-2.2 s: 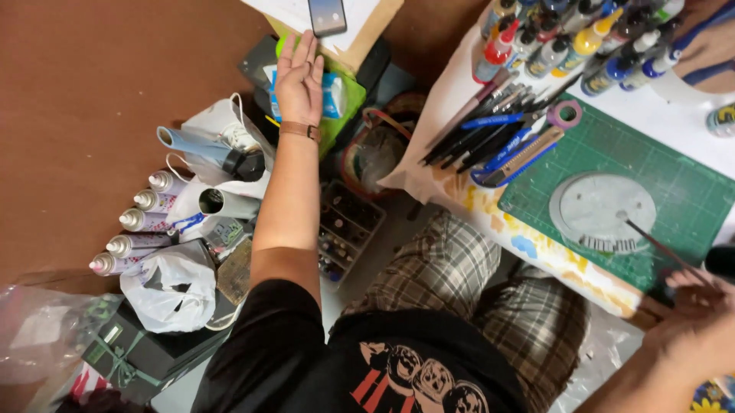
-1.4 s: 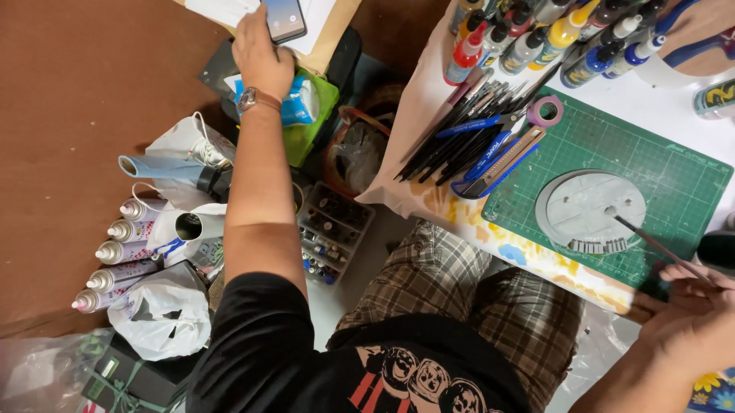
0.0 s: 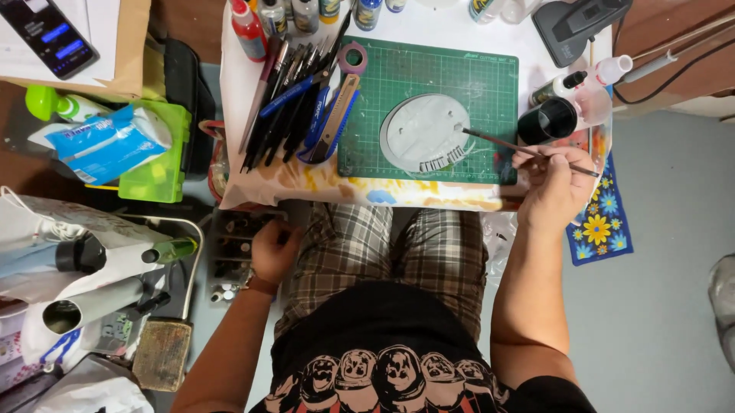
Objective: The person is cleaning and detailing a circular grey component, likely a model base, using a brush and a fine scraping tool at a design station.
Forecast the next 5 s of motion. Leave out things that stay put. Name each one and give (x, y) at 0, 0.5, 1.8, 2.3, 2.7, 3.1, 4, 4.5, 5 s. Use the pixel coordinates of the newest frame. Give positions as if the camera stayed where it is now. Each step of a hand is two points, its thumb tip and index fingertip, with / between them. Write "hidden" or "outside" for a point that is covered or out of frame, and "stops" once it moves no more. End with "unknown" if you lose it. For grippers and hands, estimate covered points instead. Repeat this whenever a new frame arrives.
thin dark-handled paintbrush: (531, 151) (525, 133) (529, 144) (539, 136) (547, 135) (522, 130) (491, 120) (489, 115) (502, 118)
left hand: (298, 227)/(289, 229) (373, 246)/(363, 250) (370, 245)/(359, 250) (370, 245)/(358, 251) (370, 245)/(357, 251) (371, 245)/(357, 249) (367, 247)/(364, 241) (370, 242)/(357, 245) (368, 242)/(355, 244)
right hand: (554, 154)/(548, 154) (553, 124)/(548, 127) (554, 141)/(550, 140) (565, 133)/(564, 135) (571, 133)/(569, 135) (553, 127)/(547, 130) (523, 109)/(515, 117) (517, 99)/(514, 120) (524, 105)/(528, 125)

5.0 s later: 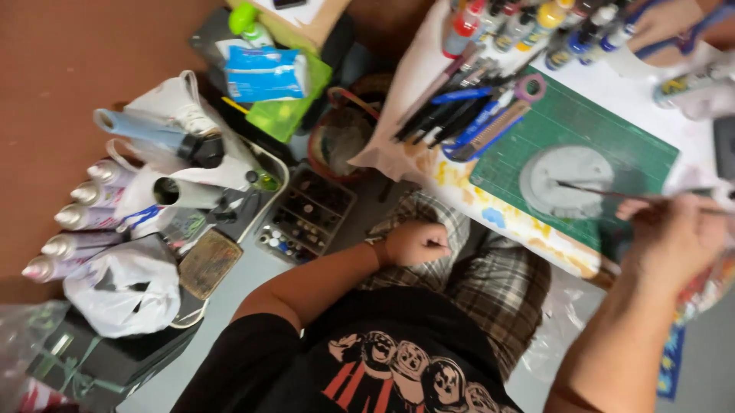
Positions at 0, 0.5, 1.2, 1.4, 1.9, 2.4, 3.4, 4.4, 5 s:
thin dark-handled paintbrush: (643, 198) (653, 187) (624, 163) (621, 166) (657, 165) (668, 172) (635, 174) (639, 203) (656, 199)
right hand: (673, 196)/(670, 215) (704, 186)/(692, 196) (631, 148)/(624, 163) (627, 157)/(623, 163) (678, 158)/(646, 163) (693, 166)/(670, 173) (658, 168)/(626, 173) (658, 195)/(627, 200) (678, 190)/(647, 197)

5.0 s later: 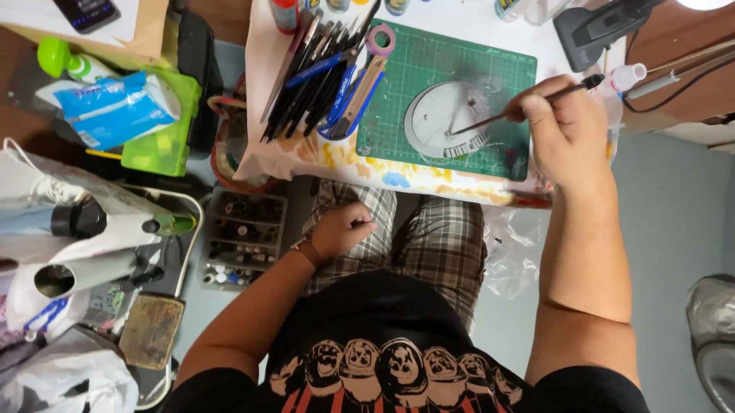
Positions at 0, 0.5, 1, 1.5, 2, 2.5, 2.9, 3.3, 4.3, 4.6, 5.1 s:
thin dark-handled paintbrush: (517, 111) (529, 113) (550, 116) (532, 124) (528, 127) (544, 119) (552, 109) (555, 99) (560, 100) (537, 110) (538, 115)
left hand: (375, 225)/(362, 228) (385, 234)/(376, 238) (430, 135)/(436, 114) (428, 134)/(434, 98) (415, 127)/(433, 96) (416, 126)/(434, 96) (414, 125)/(435, 96) (408, 129)/(432, 98) (411, 123)/(434, 96) stops
right hand: (530, 96)/(510, 112) (544, 100)/(522, 116) (567, 106)/(548, 114) (552, 109)/(536, 119) (546, 112)/(532, 122) (571, 101)/(548, 118) (580, 94)/(560, 109) (579, 86)/(564, 97) (586, 88)/(569, 98) (560, 97)/(541, 109) (564, 102)/(543, 112)

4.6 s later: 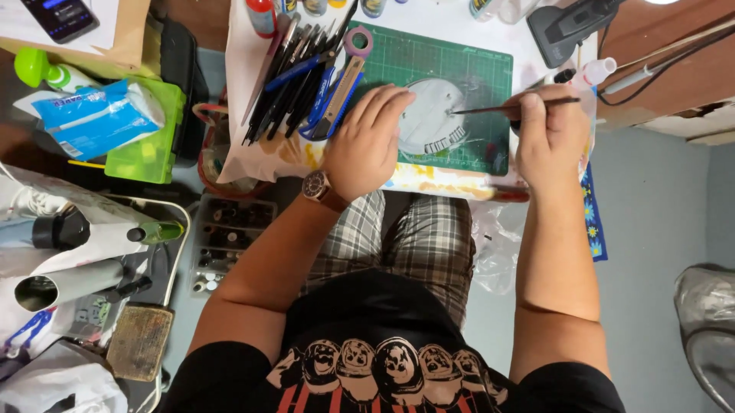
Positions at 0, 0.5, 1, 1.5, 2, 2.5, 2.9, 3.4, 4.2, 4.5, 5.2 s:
thin dark-handled paintbrush: (514, 107) (516, 111) (542, 102) (525, 114) (501, 133) (518, 136) (516, 78) (488, 70) (461, 81) (462, 88) (497, 74)
right hand: (536, 93)/(519, 105) (540, 98)/(521, 108) (575, 94)/(568, 100) (559, 105)/(554, 113) (537, 118)/(515, 138) (556, 131)/(550, 135) (557, 65)/(537, 72) (512, 53)/(503, 70) (475, 69)/(468, 76) (478, 79)/(469, 87) (519, 60)/(502, 75)

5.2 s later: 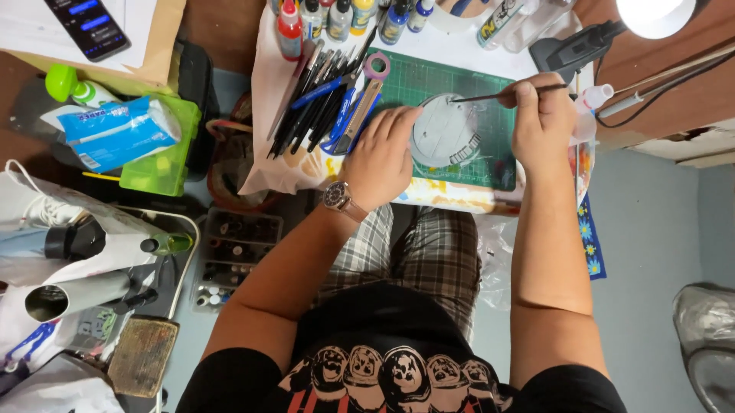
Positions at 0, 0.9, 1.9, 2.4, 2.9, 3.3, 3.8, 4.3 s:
thin dark-handled paintbrush: (509, 94) (515, 108) (532, 135) (525, 154) (516, 154) (564, 159) (615, 207) (591, 171)
right hand: (529, 81)/(513, 95) (536, 98)/(519, 108) (556, 127)/(536, 132) (553, 146)/(533, 153) (541, 142)/(525, 151) (607, 165)/(589, 162) (622, 235)/(622, 223) (588, 182)/(598, 162)

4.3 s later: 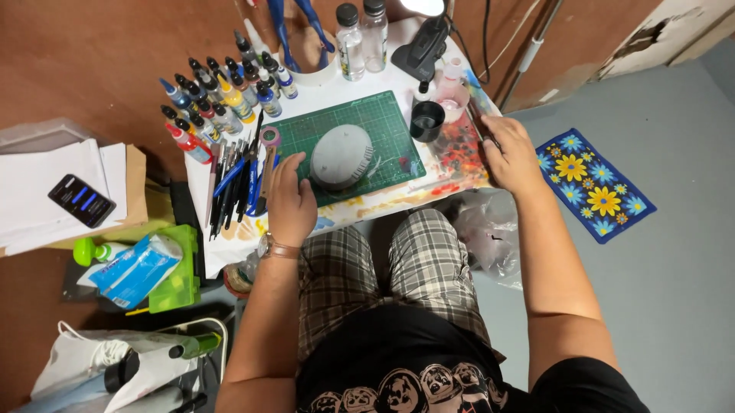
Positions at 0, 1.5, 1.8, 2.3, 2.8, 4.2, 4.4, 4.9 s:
left hand: (301, 181)/(303, 154) (303, 182)/(303, 158) (302, 181)/(302, 157) (304, 181)/(302, 157) (300, 179)/(300, 157) (421, 239)/(391, 225) (412, 257)/(404, 214) (351, 270)/(347, 270)
right hand: (486, 138)/(482, 118) (435, 70)/(446, 43) (454, 110)/(450, 76) (454, 106)/(457, 69) (419, 89)/(425, 83) (408, 233)/(425, 225) (467, 243)/(400, 245) (423, 241)/(426, 242)

